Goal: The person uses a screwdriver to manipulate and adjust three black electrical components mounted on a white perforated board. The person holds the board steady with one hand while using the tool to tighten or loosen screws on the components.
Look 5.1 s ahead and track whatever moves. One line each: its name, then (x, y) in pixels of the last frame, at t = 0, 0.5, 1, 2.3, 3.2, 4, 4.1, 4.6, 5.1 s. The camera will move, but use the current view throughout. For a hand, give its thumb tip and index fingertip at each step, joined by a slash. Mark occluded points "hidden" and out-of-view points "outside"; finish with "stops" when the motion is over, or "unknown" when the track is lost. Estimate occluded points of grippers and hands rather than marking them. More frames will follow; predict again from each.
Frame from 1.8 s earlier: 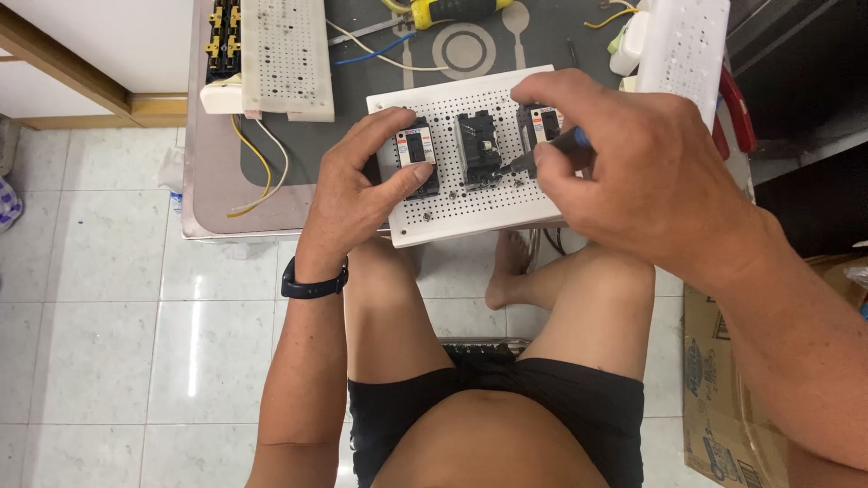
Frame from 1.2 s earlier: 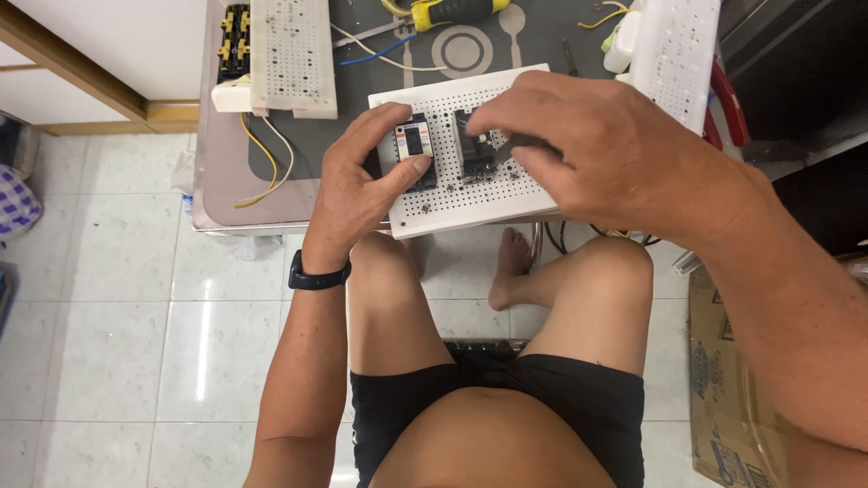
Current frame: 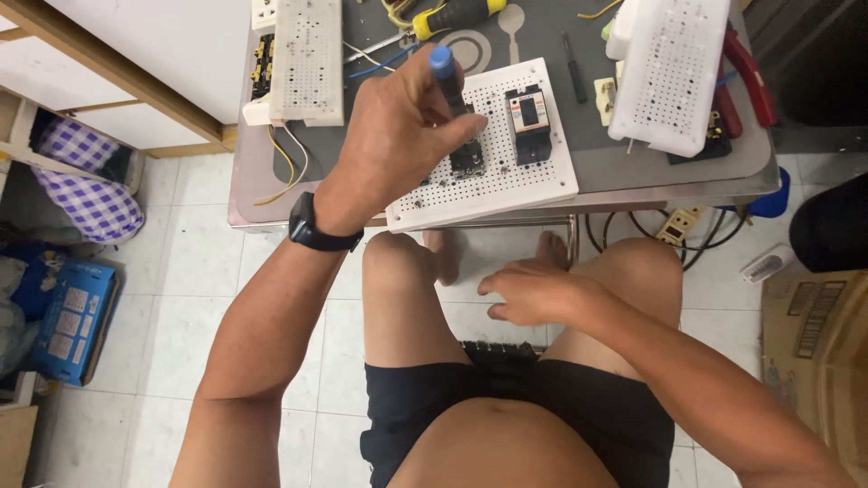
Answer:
left hand: (477, 123)/(450, 97) (495, 115)/(490, 73) (458, 83)/(452, 10) (492, 75)/(452, 59) (484, 73)/(455, 88) (473, 85)/(465, 87) (461, 97)/(482, 86) (509, 122)/(482, 76) (477, 90)/(469, 74)
right hand: (492, 312)/(482, 294) (477, 252)/(468, 239) (490, 240)/(482, 227) (540, 143)/(560, 114) (543, 120)/(546, 105) (543, 127)/(550, 111) stops

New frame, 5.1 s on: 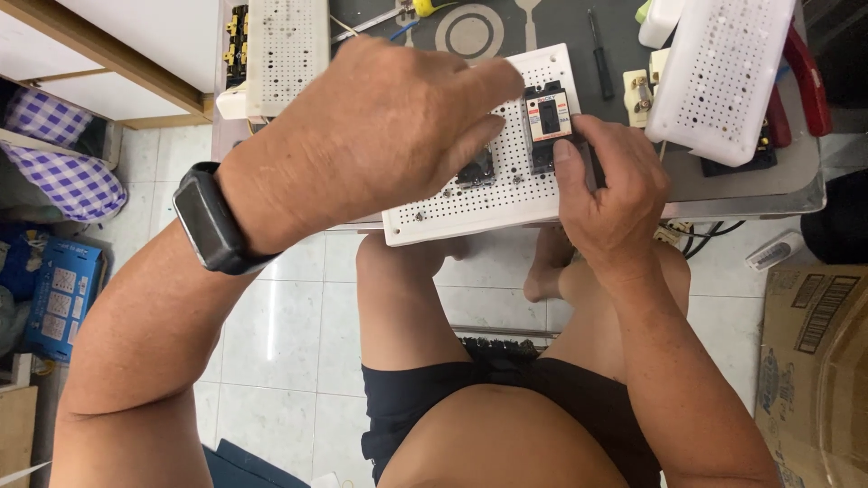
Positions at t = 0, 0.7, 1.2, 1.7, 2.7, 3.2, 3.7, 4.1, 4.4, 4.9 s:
black screwdriver with blue cap: hidden hidden hidden hidden hidden (491, 124) (477, 119) (466, 113) (459, 109) hidden
left hand: (495, 114)/(486, 96) (504, 162)/(504, 104) (486, 136)/(500, 130) (509, 141)/(511, 82) (501, 142)/(545, 68) (487, 121)/(539, 79) (502, 125)/(511, 84) (483, 136)/(527, 80) (517, 104)/(464, 90) (489, 116)/(491, 72)

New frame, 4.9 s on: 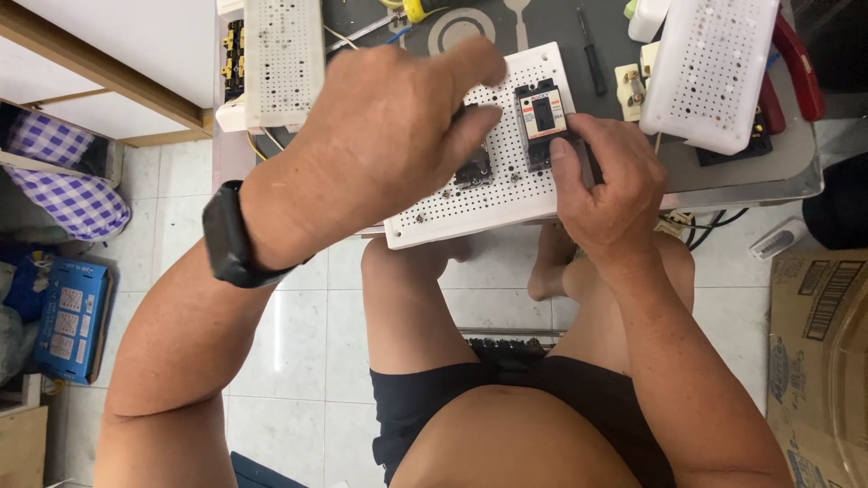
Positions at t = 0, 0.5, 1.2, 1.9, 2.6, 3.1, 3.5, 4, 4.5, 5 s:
left hand: (486, 114)/(486, 70) (469, 121)/(491, 107) (459, 112)/(483, 86) (510, 81)/(502, 79) (498, 99)/(474, 74) (461, 124)/(496, 98) (462, 127)/(497, 96) (458, 122)/(495, 103) (465, 122)/(472, 105) (518, 121)/(468, 102)

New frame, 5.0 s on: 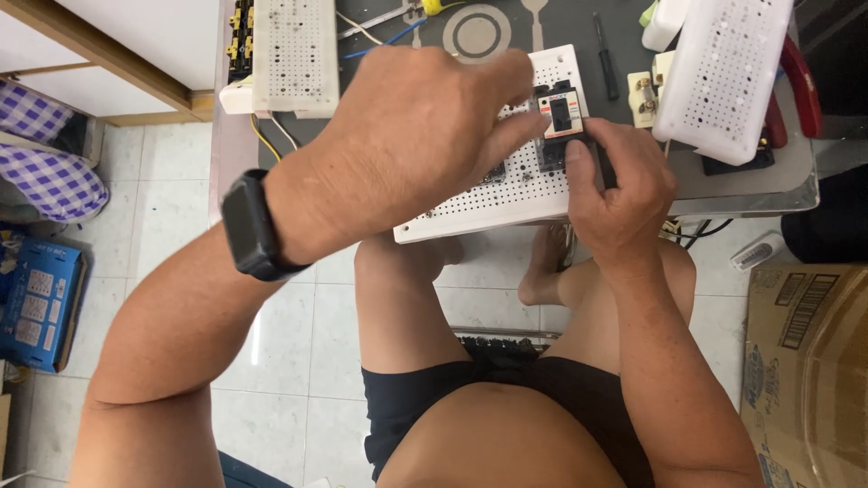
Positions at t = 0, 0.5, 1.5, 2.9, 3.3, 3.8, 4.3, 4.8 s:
left hand: (543, 118)/(493, 97) (536, 104)/(485, 81) (482, 132)/(509, 118) (506, 122)/(535, 72) (499, 115)/(528, 93) (487, 129)/(518, 107) (481, 132)/(524, 102) (477, 134)/(515, 101)

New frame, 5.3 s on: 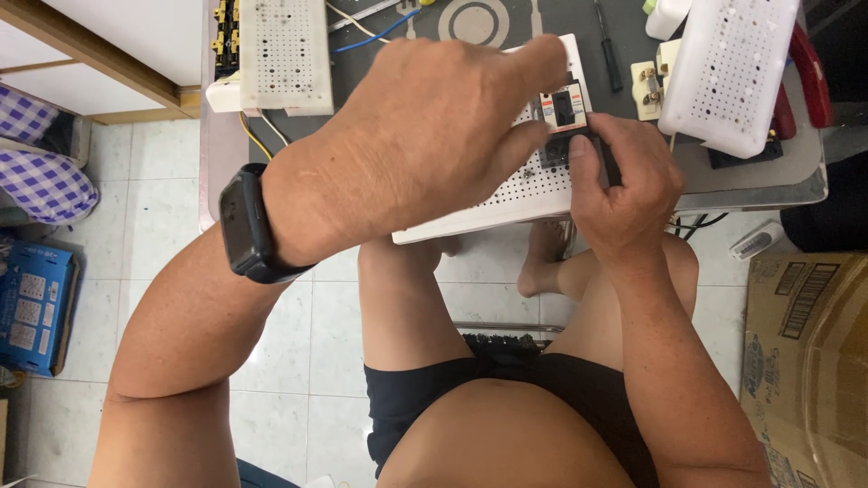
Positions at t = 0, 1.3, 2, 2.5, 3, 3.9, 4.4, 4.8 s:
left hand: (529, 117)/(521, 86) (466, 127)/(430, 151) (473, 120)/(430, 120) (452, 79)/(448, 123) (433, 94)/(416, 125) (514, 135)/(482, 135) stops

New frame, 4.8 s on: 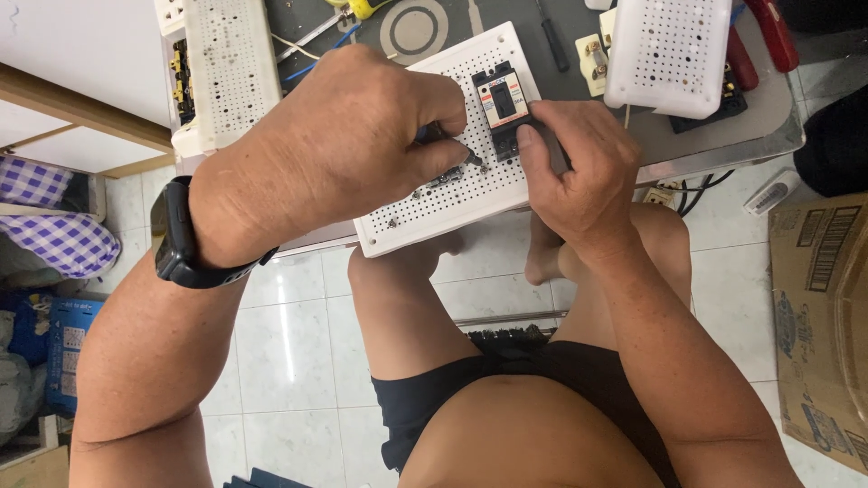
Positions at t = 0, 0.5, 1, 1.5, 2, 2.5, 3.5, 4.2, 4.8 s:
black screwdriver with blue cap: (434, 134) (434, 137) (434, 135) (468, 146) (463, 166) (406, 150) (469, 119) (477, 124) (449, 129)
left hand: (450, 142)/(420, 146) (450, 143)/(414, 153) (462, 137)/(444, 149) (460, 142)/(456, 139) (465, 164)/(465, 153) (420, 136)/(409, 140) (516, 129)/(423, 156) (410, 229)/(358, 122) (405, 220)/(366, 118)
right hand: (530, 124)/(531, 110) (531, 127)/(531, 111) (537, 124)/(533, 113) (559, 93)/(553, 82) (523, 143)/(541, 121) (529, 142)/(537, 112) (449, 143)/(453, 78) (481, 111)/(468, 68) (439, 141)/(436, 105)

